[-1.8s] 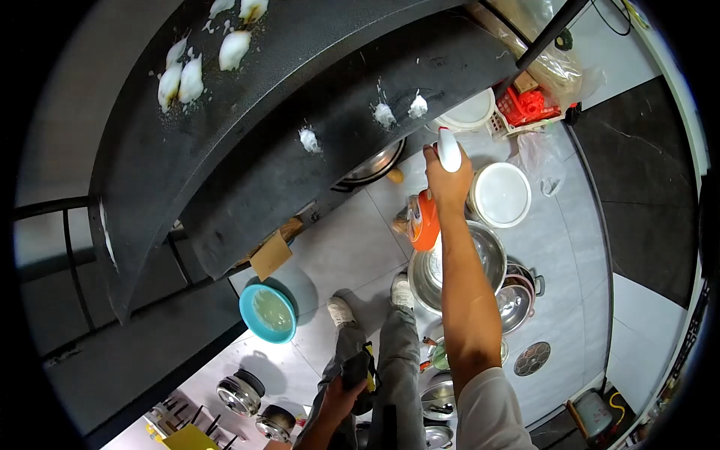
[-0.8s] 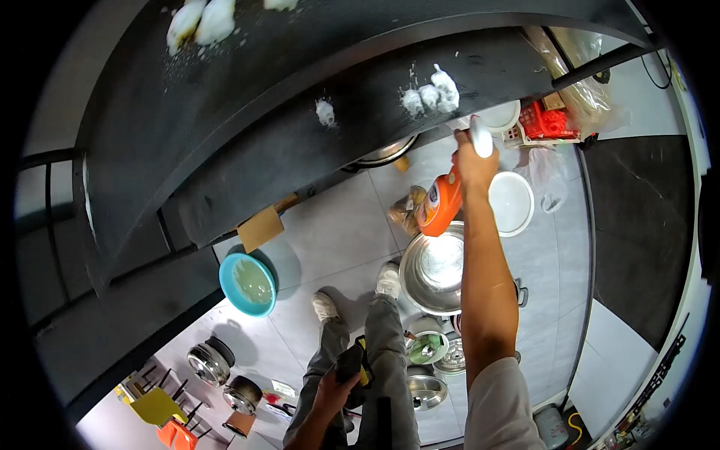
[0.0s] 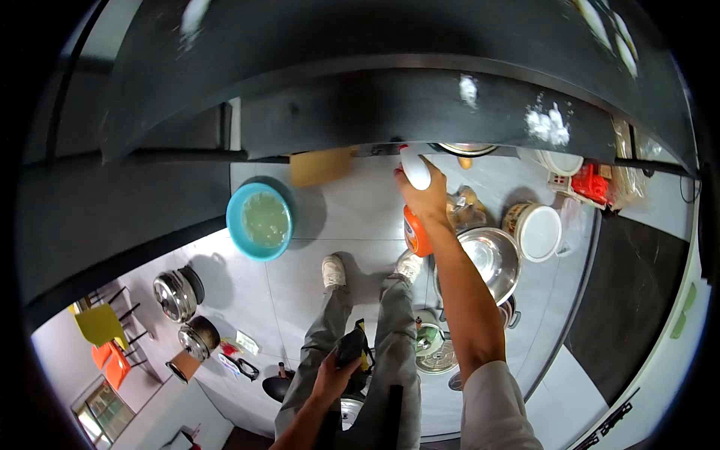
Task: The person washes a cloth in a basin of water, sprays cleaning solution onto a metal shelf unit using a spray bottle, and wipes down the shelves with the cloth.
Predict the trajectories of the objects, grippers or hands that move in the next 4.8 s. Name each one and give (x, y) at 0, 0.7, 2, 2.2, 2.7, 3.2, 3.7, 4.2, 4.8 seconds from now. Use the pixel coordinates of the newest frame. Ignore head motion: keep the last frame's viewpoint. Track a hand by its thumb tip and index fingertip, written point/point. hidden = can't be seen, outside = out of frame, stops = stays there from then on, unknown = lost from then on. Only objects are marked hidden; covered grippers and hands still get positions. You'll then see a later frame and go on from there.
orange spray bottle: (416, 211) (327, 187) (180, 369) (165, 378) (186, 324) (203, 275) stops
yellow and gray cloth: (353, 348) (303, 352) (170, 411) (180, 412) (193, 383) (204, 359) (154, 358) (107, 398) hidden
left hand: (358, 361)/(354, 351) (307, 362)/(307, 353) (171, 421)/(171, 402) (179, 419)/(178, 402) (191, 386)/(196, 382) (201, 363)/(206, 361) (153, 365)/(152, 358) (96, 402)/(95, 398) unknown
right hand: (400, 171)/(407, 163) (281, 155)/(295, 152) (151, 402)/(133, 382) (146, 410)/(131, 394) (172, 340)/(164, 332) (194, 287)/(188, 279) (153, 355)/(156, 352) (114, 392)/(107, 365) unknown

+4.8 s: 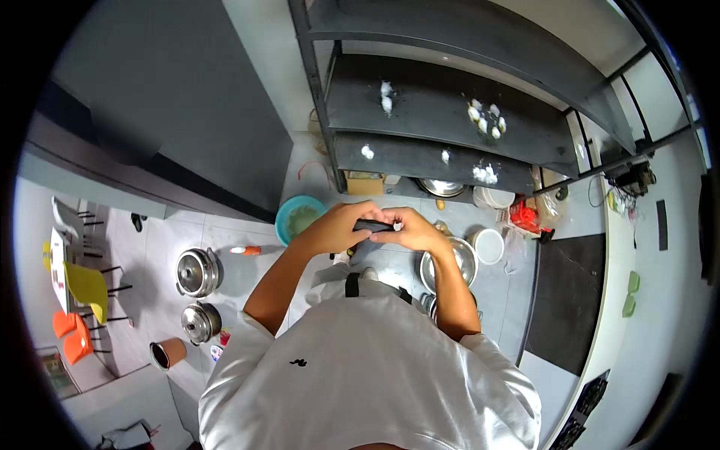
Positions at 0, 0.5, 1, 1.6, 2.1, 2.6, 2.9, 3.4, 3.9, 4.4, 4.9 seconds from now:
yellow and gray cloth: (374, 226) (355, 200) (309, 188) (318, 203) (330, 205) (325, 175) (328, 174) (349, 200) (315, 159) (331, 155) (334, 165)
left hand: (369, 235)/(379, 218) (326, 179)/(327, 177) (253, 160)/(254, 158) (320, 212)/(315, 197) (318, 208)/(319, 194) (289, 177)/(287, 164) (301, 185)/(299, 169) (357, 184)/(346, 178) (275, 127)/(271, 130) (330, 178)/(324, 154) (360, 195)/(364, 186)
right hand: (373, 237)/(372, 227) (376, 227)/(393, 230) (364, 213)/(363, 198) (331, 209)/(328, 200) (334, 210)/(341, 203) (369, 180)/(372, 172) (360, 173)/(365, 157) (364, 188)/(363, 175) (369, 181)/(369, 176) (341, 162)/(338, 158) (377, 158)/(348, 159)

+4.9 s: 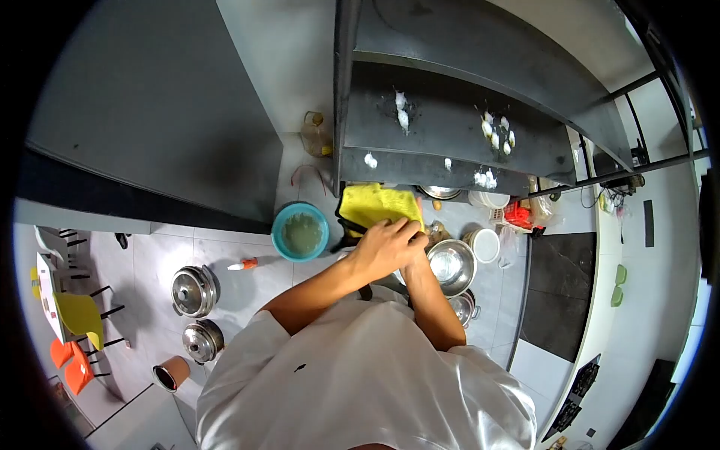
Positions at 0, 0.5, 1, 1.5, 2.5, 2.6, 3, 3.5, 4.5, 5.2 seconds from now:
yellow and gray cloth: (375, 209) (430, 209) (471, 105) (404, 91) (383, 145) (402, 134) (402, 90) (437, 85) (420, 68) (442, 77)
left hand: (409, 247)/(415, 239) (426, 213)/(430, 204) (435, 216)/(426, 199) (412, 239)/(399, 230) (343, 115)/(336, 118) (343, 114)/(336, 118) (343, 113)/(338, 118) (344, 118)/(337, 120) (348, 120)/(336, 118) (343, 115)/(337, 118)
right hand: (418, 199)/(385, 198) (429, 209)/(411, 210) (474, 107)/(464, 106) (396, 100)/(398, 90) (396, 160)/(381, 146) (415, 144)/(400, 131) (392, 103)/(392, 93) (435, 98)/(434, 87) (412, 67)/(412, 61) (446, 91)/(446, 87)

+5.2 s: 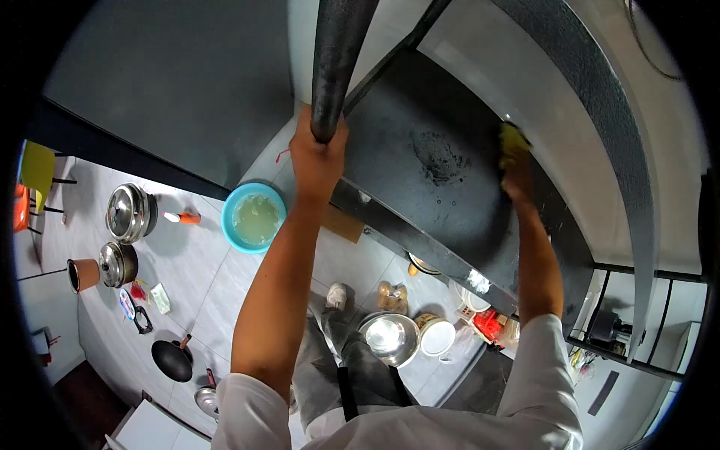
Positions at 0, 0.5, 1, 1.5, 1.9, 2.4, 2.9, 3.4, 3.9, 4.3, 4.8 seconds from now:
yellow and gray cloth: (513, 146) (397, 218) (429, 195) (463, 238) (433, 209) (471, 222) (511, 235) (549, 261) (539, 280) (558, 275) (556, 285)
left hand: (342, 115)/(332, 115) (340, 113)/(334, 120) (336, 113)/(327, 115) (339, 116)/(334, 124) (342, 206)/(318, 164) (421, 195)/(436, 175) (488, 225)/(497, 207) (482, 231)/(486, 216) (479, 231)/(487, 219) (479, 231)/(486, 219) (474, 228)/(481, 219)
right hand: (508, 166)/(509, 160) (406, 249)/(407, 240) (406, 223)/(441, 191) (460, 268)/(483, 241) (457, 230)/(460, 203) (450, 206)/(479, 193) (500, 252)/(512, 237) (540, 261)/(549, 261) (527, 292)/(540, 283) (549, 271)/(556, 274) (548, 284)/(555, 283)

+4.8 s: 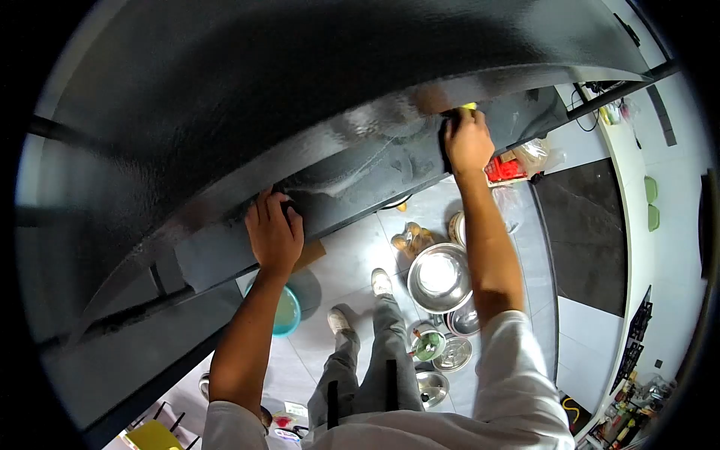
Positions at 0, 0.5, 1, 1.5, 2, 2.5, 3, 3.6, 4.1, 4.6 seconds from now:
yellow and gray cloth: (464, 110) (458, 111) (444, 113) (399, 117) (487, 124) (367, 131) (310, 115) (484, 76) (269, 107) (435, 146)
left hand: (289, 210)/(283, 198) (290, 210)/(285, 200) (289, 210)/(285, 198) (290, 211)/(285, 201) (292, 210)/(286, 199) (291, 212)/(286, 201) (292, 214)/(288, 203) (291, 213)/(286, 204) (290, 214)/(284, 206) (283, 255)/(275, 249)
right hand: (452, 121)/(459, 110) (448, 125)/(453, 114) (437, 126)/(444, 119) (388, 136)/(401, 125) (458, 90)/(468, 89) (380, 154)/(364, 138) (314, 142)/(306, 129) (482, 85)/(495, 75) (285, 131)/(271, 117) (434, 171)/(437, 146)

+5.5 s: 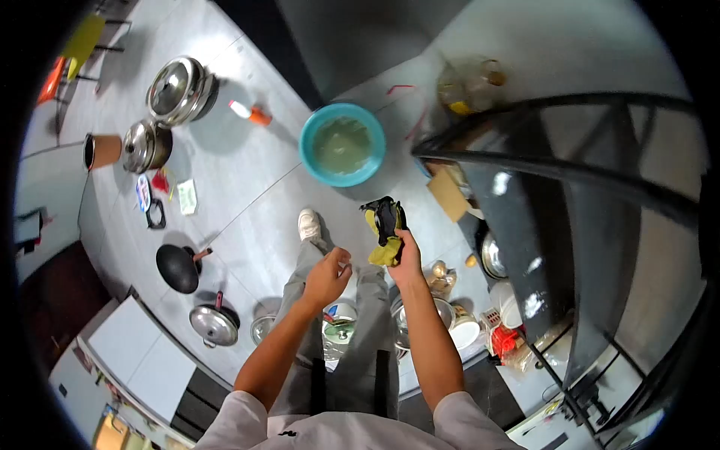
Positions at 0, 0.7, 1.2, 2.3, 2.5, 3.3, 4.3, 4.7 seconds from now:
yellow and gray cloth: (385, 228) (347, 143) (350, 142) (349, 141) (348, 144) (342, 145) (344, 148) (341, 157)
left hand: (349, 268)/(345, 259) (317, 233)/(316, 227) (337, 152)/(348, 142) (346, 146)/(349, 138) (342, 148)/(344, 135) (335, 151)/(347, 141) (340, 157)/(349, 137) (339, 162)/(348, 144)
right hand: (396, 230)/(392, 224) (332, 209)/(334, 204) (351, 167)/(356, 152) (352, 146)/(355, 143) (352, 149)/(359, 147) (347, 151)/(355, 143) (345, 157)/(352, 141) (345, 160)/(352, 144)

